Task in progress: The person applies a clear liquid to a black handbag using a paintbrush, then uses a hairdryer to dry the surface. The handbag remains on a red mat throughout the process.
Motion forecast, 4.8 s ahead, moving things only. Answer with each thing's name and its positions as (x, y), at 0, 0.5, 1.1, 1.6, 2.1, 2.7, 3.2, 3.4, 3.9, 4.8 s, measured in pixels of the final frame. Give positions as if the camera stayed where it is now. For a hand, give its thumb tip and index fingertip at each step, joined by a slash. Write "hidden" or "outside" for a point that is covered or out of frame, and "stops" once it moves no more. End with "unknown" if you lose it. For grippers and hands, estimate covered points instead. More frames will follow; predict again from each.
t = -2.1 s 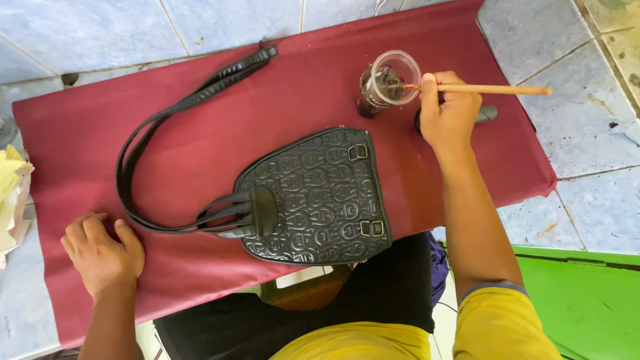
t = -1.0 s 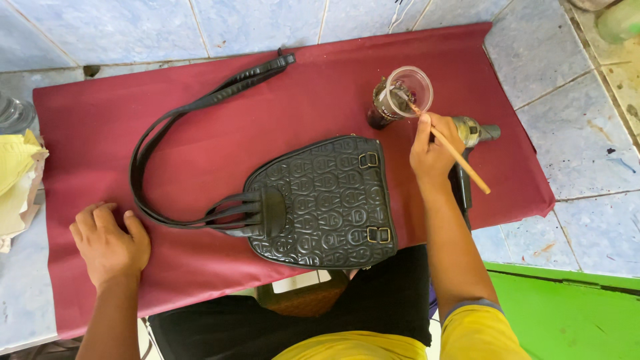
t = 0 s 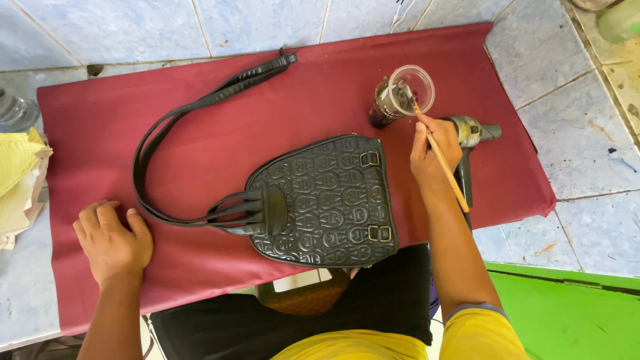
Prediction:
long wooden paintbrush: (435, 147) (428, 151) (446, 188) (345, 217) (341, 207) (345, 210) (345, 216) (352, 232) (349, 251) (350, 284)
right hand: (424, 124)/(421, 117) (418, 128)/(417, 120) (428, 169)/(431, 166) (304, 205)/(306, 205) (296, 199)/(300, 199) (302, 206)/(308, 214) (295, 206)/(300, 211) (297, 229)/(304, 236) (300, 239)/(305, 242) (296, 263)/(302, 264)

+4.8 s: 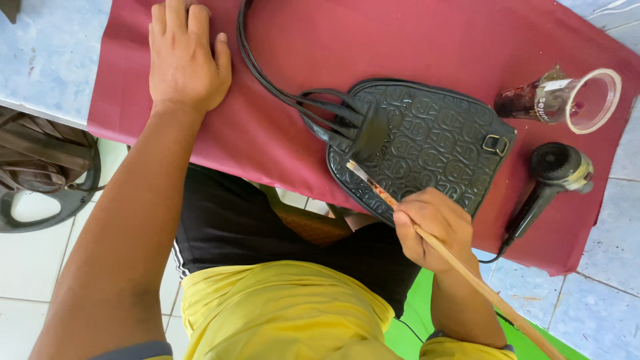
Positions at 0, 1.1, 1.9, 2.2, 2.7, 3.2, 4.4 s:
long wooden paintbrush: (455, 264) (496, 264) (496, 258) (498, 257) (506, 220) (511, 209) (523, 169)
left hand: (221, 40)/(205, 30) (219, 38)/(207, 28) (216, 38)/(205, 41) (218, 41)/(207, 46) (218, 41)/(206, 45) (220, 37)/(205, 34) (220, 37)/(204, 31)
right hand: (400, 209)/(397, 213) (432, 221)/(427, 231) (443, 221)/(439, 232) (445, 218)/(437, 229) (461, 191)/(454, 204) (458, 180)/(454, 190) (475, 143)/(466, 155)

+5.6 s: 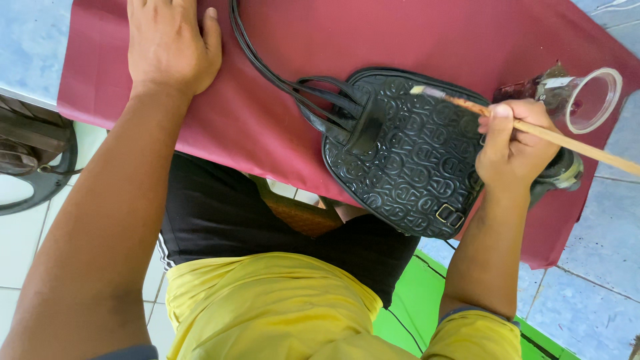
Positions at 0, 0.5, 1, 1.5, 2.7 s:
long wooden paintbrush: (530, 129) (527, 129) (516, 163) (497, 185) (497, 155)
right hand: (503, 106)/(492, 114) (496, 103)/(488, 108) (477, 140)/(467, 148) (453, 157)/(441, 168) (453, 132)/(443, 135)

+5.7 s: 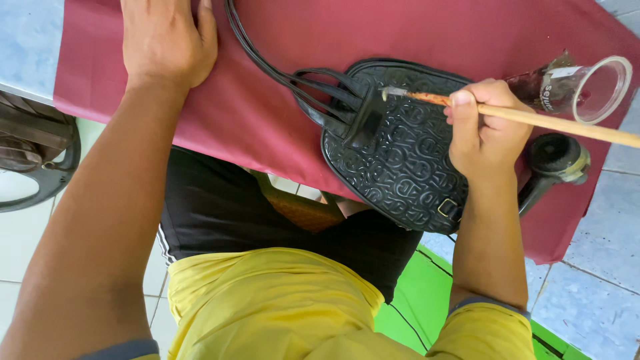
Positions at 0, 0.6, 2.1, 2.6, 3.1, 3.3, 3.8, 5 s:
long wooden paintbrush: (515, 115) (512, 102) (514, 199) (496, 257) (454, 251) (474, 250) (473, 242) (515, 131)
right hand: (464, 92)/(455, 106) (466, 76)/(456, 89) (464, 172)/(456, 186) (442, 213)/(434, 222) (415, 214)/(409, 213) (429, 209)/(420, 206) (430, 188)/(418, 195) (473, 109)/(460, 119)

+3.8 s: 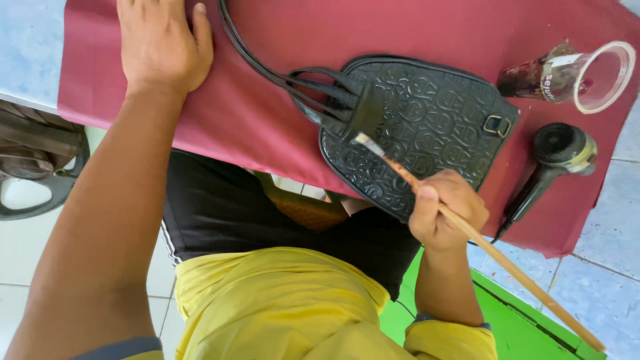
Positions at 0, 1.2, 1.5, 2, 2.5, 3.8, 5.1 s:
long wooden paintbrush: (474, 236) (514, 123) (512, 147) (512, 194) (510, 205) (536, 243) (610, 132)
left hand: (199, 8)/(184, 1) (199, 11)/outside (199, 10)/outside (199, 10)/outside (199, 9)/outside unknown
right hand: (427, 183)/(416, 190) (468, 101)/(456, 112) (465, 125)/(454, 138) (458, 162)/(443, 177) (463, 171)/(451, 180) (511, 219)/(503, 220) (558, 183)/(604, 190)

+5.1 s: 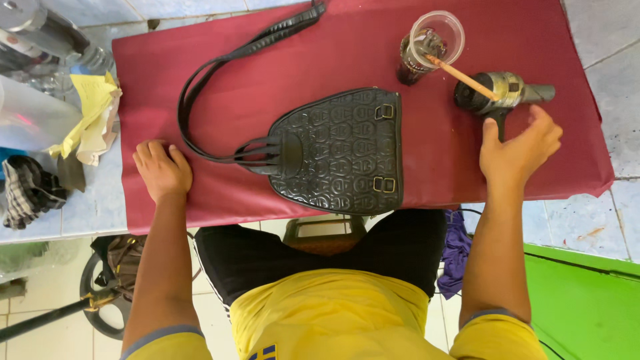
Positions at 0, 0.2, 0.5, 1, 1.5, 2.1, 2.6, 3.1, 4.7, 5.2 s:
worn black hairdryer: (497, 97) (497, 95) (496, 107) (480, 227) (310, 186) (305, 183) (297, 176) (291, 167) (326, 190) (307, 145)
right hand: (484, 123)/(527, 107) (467, 139)/(507, 132) (483, 154)/(498, 155) (461, 300)/(436, 264) (315, 250)/(309, 229) (307, 238)/(306, 223) (304, 230)/(301, 218) (299, 220)/(304, 213) (336, 242)/(335, 223) (320, 200)/(316, 193)

